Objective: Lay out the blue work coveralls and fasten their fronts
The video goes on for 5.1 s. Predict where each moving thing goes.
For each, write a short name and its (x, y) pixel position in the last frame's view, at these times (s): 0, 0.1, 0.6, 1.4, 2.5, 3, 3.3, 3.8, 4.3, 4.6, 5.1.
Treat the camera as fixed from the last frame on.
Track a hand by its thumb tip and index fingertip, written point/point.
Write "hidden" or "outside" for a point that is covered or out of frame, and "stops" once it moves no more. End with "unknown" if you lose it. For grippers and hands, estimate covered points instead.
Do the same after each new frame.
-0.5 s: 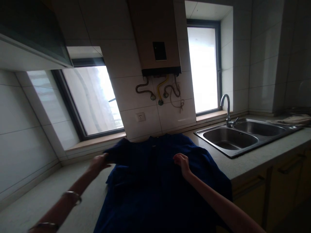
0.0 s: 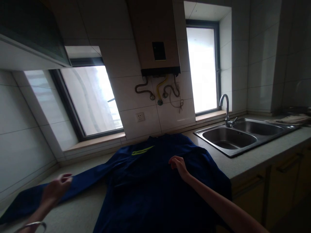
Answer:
right hand: (173, 159)/(170, 163) (173, 159)/(170, 162) (169, 163)/(167, 166) (165, 164)/(163, 166) (166, 165)/(162, 168) unknown

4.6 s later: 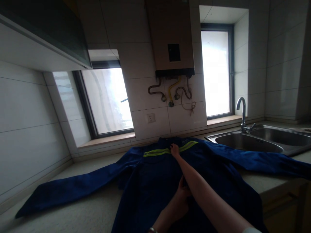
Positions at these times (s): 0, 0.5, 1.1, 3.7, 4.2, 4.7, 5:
blue work coverall with yellow reflective stripes: (177, 184) (178, 185) (179, 187) (194, 205) (190, 201) (188, 196) (184, 194)
left hand: (186, 202)/(206, 194) (167, 170)/(170, 166) (168, 159)/(167, 157) unknown
right hand: (172, 147)/(172, 145) (173, 149)/(170, 148) (171, 157)/(168, 157) outside outside outside (195, 194)/(194, 194)

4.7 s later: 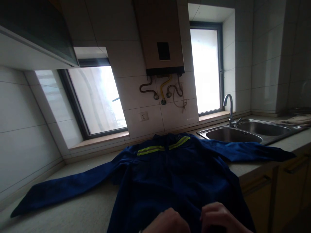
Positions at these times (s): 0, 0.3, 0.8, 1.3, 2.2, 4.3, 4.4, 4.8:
blue work coverall with yellow reflective stripes: (173, 182) (171, 182) (170, 178) (174, 179) (173, 183) (175, 176) (176, 176) (177, 179)
left hand: (193, 225)/outside (157, 183)/(154, 172) (150, 183)/(151, 172) (149, 171)/(150, 172) (168, 152)/(167, 153) unknown
right hand: outside/(206, 231) (180, 181)/(180, 181) (166, 145)/(165, 139) (171, 139)/(169, 131) (167, 147)/(168, 153) (167, 110)/(168, 113) (168, 109)/(169, 112) (167, 122)/(167, 123)

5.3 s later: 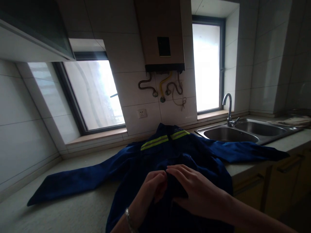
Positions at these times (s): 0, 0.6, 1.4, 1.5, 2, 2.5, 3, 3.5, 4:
left hand: (168, 176)/(165, 186) (174, 192)/(177, 185) (173, 190)/(178, 185) (177, 190)/(179, 184) (172, 189)/(175, 199) (174, 192)/(176, 200) (173, 185)/(180, 179) (175, 198)/(177, 201) (166, 206)/(166, 214)
right hand: (176, 199)/(167, 175) (185, 189)/(178, 181) (190, 189)/(180, 185) (188, 190)/(180, 185) (182, 195)/(177, 187) (179, 195)/(175, 192) (180, 186)/(178, 184) (181, 187)/(178, 188) (182, 191)/(178, 190)

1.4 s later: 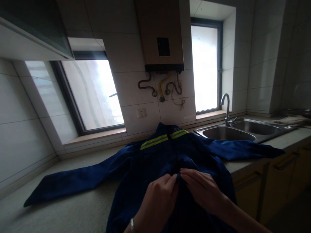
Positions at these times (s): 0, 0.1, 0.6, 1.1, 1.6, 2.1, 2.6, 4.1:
left hand: (174, 185)/(179, 180) (178, 184)/(180, 178) (174, 183)/(177, 193) (176, 186)/(178, 193) (174, 180)/(181, 175) (176, 193)/(178, 197) (167, 201)/(168, 209) (159, 168)/(157, 165)
right hand: (191, 183)/(182, 179) (189, 183)/(182, 179) (184, 189)/(179, 182) (180, 190)/(176, 187) (182, 180)/(180, 179) (182, 181)/(179, 182) (183, 186)/(178, 186) (185, 191)/(178, 191)

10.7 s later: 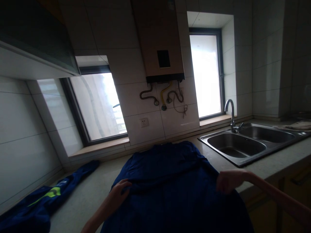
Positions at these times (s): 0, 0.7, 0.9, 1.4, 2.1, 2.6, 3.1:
left hand: (128, 188)/(132, 185) (161, 184)/(162, 172) (168, 192)/(170, 178) (169, 191)/(164, 202) (175, 209)/(175, 182) unknown
right hand: (220, 182)/(216, 176) (180, 173)/(180, 166) (171, 191)/(176, 193) (174, 205)/(178, 215) (177, 191)/(176, 195) (226, 178)/(225, 185) (229, 185)/(232, 198)

